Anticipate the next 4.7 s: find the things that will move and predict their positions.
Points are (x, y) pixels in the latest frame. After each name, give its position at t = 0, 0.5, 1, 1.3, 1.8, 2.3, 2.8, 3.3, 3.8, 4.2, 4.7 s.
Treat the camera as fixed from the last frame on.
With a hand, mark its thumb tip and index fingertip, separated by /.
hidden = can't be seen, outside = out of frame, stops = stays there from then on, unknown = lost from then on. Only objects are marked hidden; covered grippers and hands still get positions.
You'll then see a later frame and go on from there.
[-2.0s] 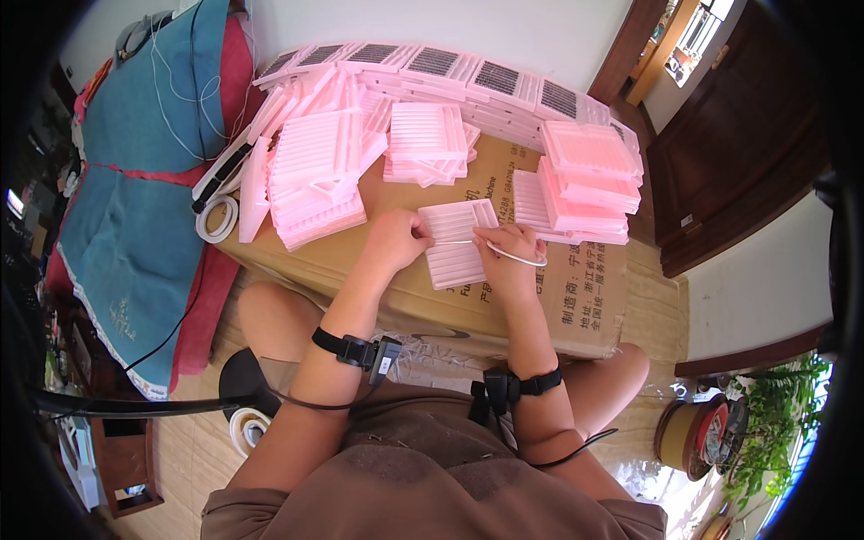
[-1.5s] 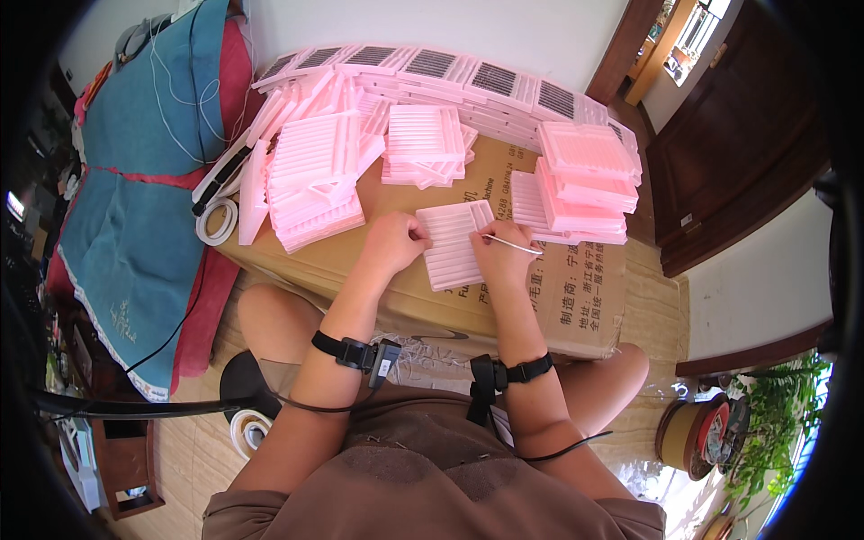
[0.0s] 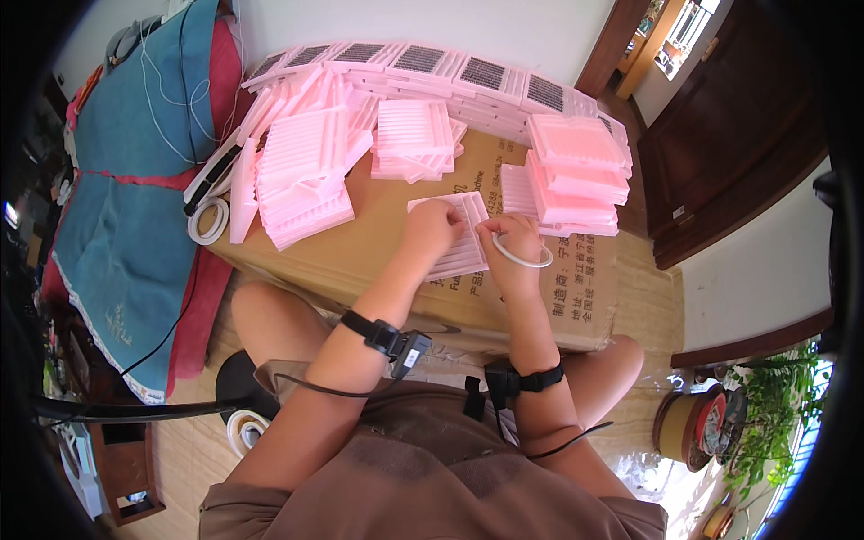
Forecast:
thin white tape roll: (521, 250) (474, 247) (474, 249) (472, 250) (524, 243) (514, 244) (511, 246) (518, 247) (509, 258) (512, 261) (482, 257)
left hand: (462, 226)/(455, 223) (412, 235)/(415, 232) (415, 242)/(416, 239) (422, 243)/(415, 239) (424, 242)/(417, 238) (423, 242)/(416, 238) (451, 236)/(448, 231) (470, 233)/(461, 232) (468, 232)/(460, 230) (425, 229)/(427, 223) (415, 247)/(421, 243)
right hand: (483, 233)/(488, 231) (442, 241)/(442, 240) (444, 242)/(441, 243) (443, 242)/(441, 243) (480, 236)/(484, 231) (476, 234)/(483, 235) (475, 231)/(481, 232) (484, 236)/(490, 233) (478, 242)/(481, 243) (464, 247)/(470, 243) (441, 248)/(444, 247)

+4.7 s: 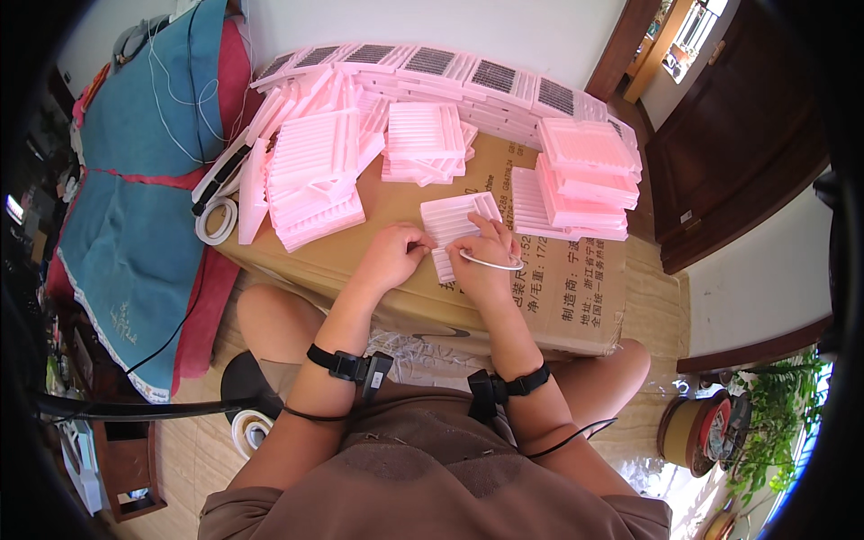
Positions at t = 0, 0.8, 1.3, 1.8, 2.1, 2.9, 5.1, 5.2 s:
thin white tape roll: (491, 261) (504, 259) (526, 251) (520, 252) (521, 251) (538, 264) (520, 249) (519, 249)
left hand: (425, 250)/(431, 246) (436, 251)/(430, 246) (435, 251)/(431, 247) (436, 251)/(430, 247) (463, 243)/(457, 239) (475, 231)/(469, 230) (439, 254)/(433, 249) (442, 252)/(436, 247)
right hand: (451, 252)/(454, 250) (464, 249)/(467, 240) (485, 244)/(496, 243) (482, 242)/(493, 243) (485, 240)/(492, 243) (494, 246)/(498, 245) (484, 243)/(491, 245) (486, 243)/(491, 245)

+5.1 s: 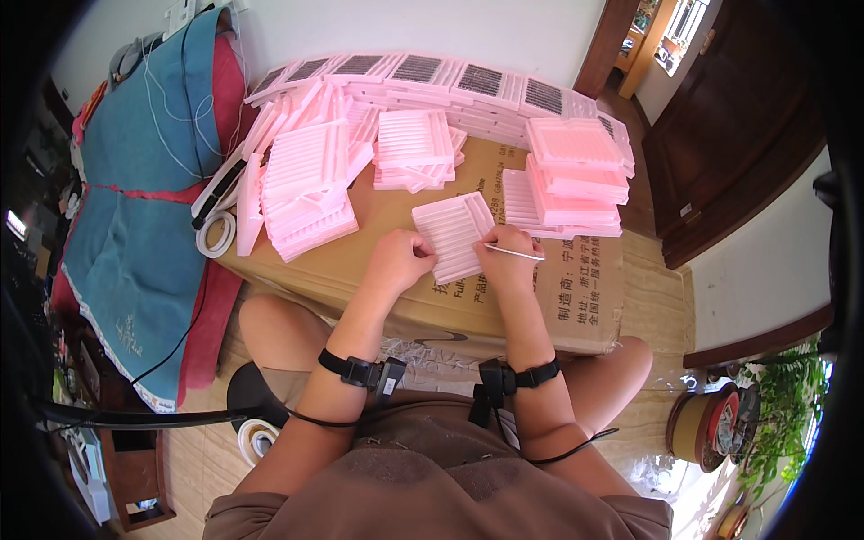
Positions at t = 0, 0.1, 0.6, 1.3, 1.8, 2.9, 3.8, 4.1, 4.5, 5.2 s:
thin white tape roll: (514, 251) (514, 251) (528, 260) (555, 268) (495, 266) (528, 255) (520, 254) (535, 242) (528, 267) (493, 260)
left hand: (434, 260)/(427, 255) (436, 257)/(431, 252) (475, 249)/(465, 246) (463, 232)/(460, 230) (426, 259)/(433, 254) (440, 259)/(433, 258) (483, 247)/(472, 242) (485, 246)/(471, 244) (483, 242)/(471, 242) (431, 257)/(438, 254)
right hand: (479, 247)/(485, 248) (480, 246)/(485, 248) (489, 241)/(492, 236) (508, 249)/(512, 246) (457, 259)/(457, 257) (489, 248)/(496, 244) (489, 244)/(495, 247) (499, 245)/(503, 245) (493, 255)/(496, 255) (457, 259)/(454, 258)

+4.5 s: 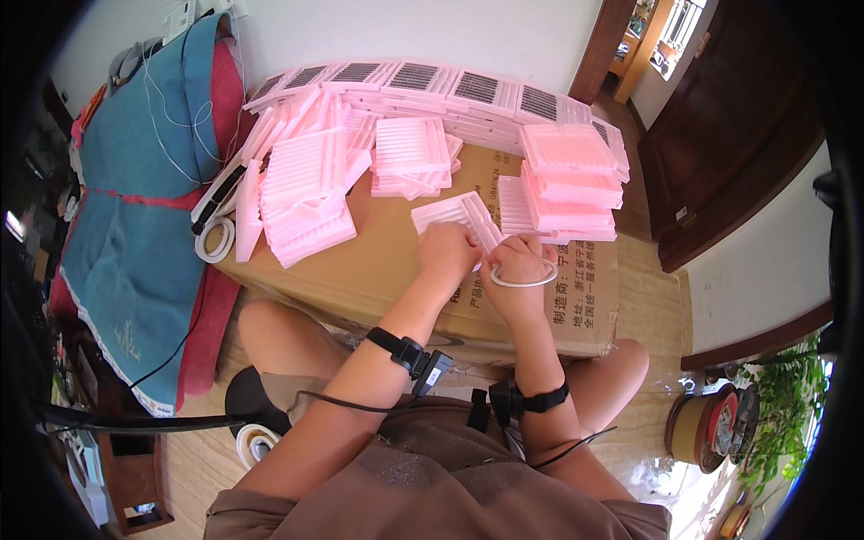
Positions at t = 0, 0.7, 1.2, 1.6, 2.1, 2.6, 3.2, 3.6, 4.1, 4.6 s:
thin white tape roll: (524, 271) (489, 265) (487, 261) (529, 256) (521, 243) (530, 237) (539, 245) (544, 258) (551, 266) (510, 257)
left hand: (479, 248)/(467, 247) (428, 263)/(434, 260) (434, 267)/(435, 261) (438, 266)/(437, 261) (438, 267)/(436, 261) (457, 247)/(452, 242) (485, 239)/(478, 237) (487, 235)/(484, 234) (482, 234)/(478, 234) (489, 252)/(493, 248)
right hand: (489, 260)/(492, 260) (454, 264)/(451, 263) (453, 264)/(452, 261) (482, 254)/(482, 246) (484, 247)/(494, 244) (491, 247)/(502, 245) (500, 240)/(509, 247) (507, 251)/(511, 251) (513, 256)/(517, 245) (469, 252)/(467, 234)

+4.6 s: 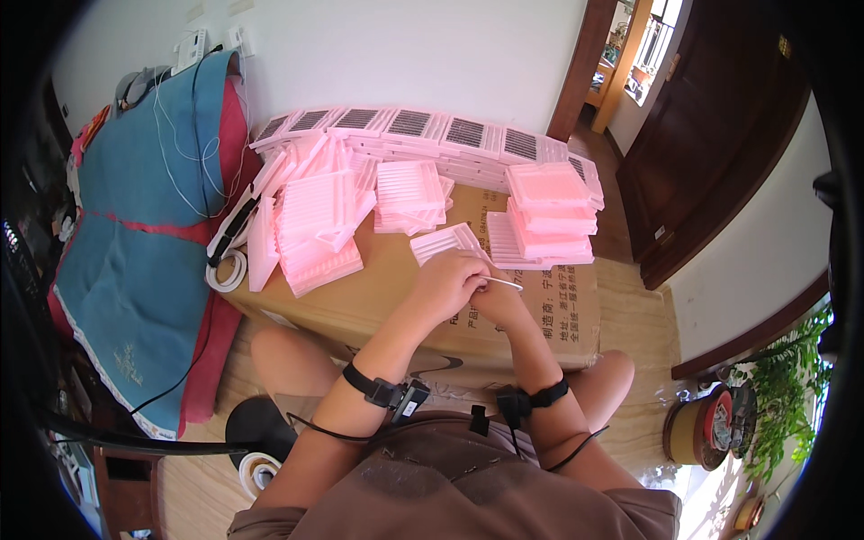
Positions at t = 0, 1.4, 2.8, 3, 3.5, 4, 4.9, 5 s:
thin white tape roll: (501, 282) (491, 254) (563, 295) stops
left hand: (482, 278)/(485, 274) (462, 274)/(460, 276) (222, 273)/(234, 296) (188, 290)/(204, 304) (252, 330)/(260, 336) (278, 320)/(280, 322) (302, 307)/(305, 296) (304, 300)/(305, 295)
right hand: (464, 281)/(461, 265) (514, 255)/(506, 262) (501, 274)/(503, 271) (512, 267)/(512, 265) (543, 242)/(543, 241) (533, 169)/(536, 177) (545, 150)/(551, 153) (549, 150)/(554, 154)

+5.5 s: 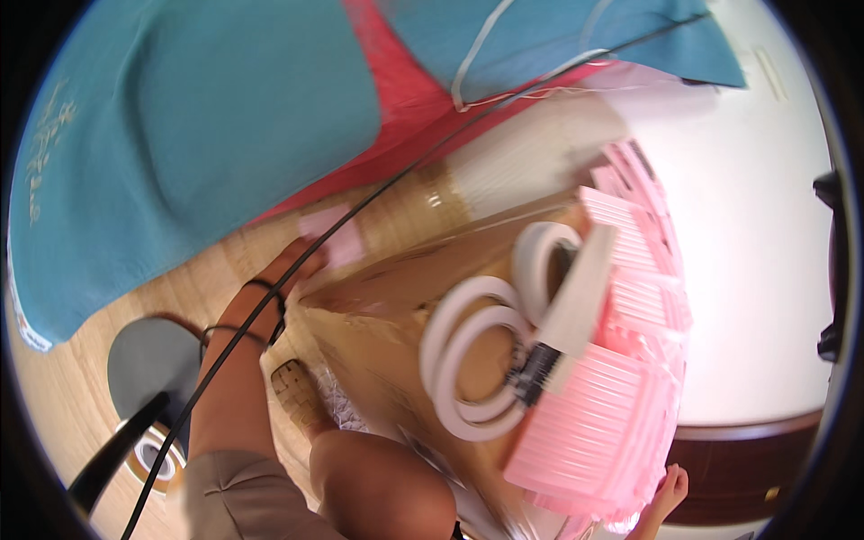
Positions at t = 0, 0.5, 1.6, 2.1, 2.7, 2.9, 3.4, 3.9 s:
pink ridged plastic tray: (332, 236) (299, 274) (611, 521) (575, 498) stops
stack of pink plastic trays: (634, 493) (634, 493) (634, 493) (634, 493) (629, 486) (630, 485) (645, 495) (719, 496)
left hand: (316, 264)/(321, 257) (285, 281)/(285, 271) (620, 501)/(613, 492) (609, 478)/(603, 457) (654, 449)/(626, 451) (652, 454)/(637, 458) (666, 471)/(651, 471) (756, 445)/(732, 436)
right hand: (676, 465)/(668, 476) (675, 503)/(665, 508) (620, 519)/(616, 516) (638, 514)/(624, 503) (656, 496)/(637, 474) (651, 489)/(630, 471) (654, 500)/(644, 482) (727, 481)/(714, 450)

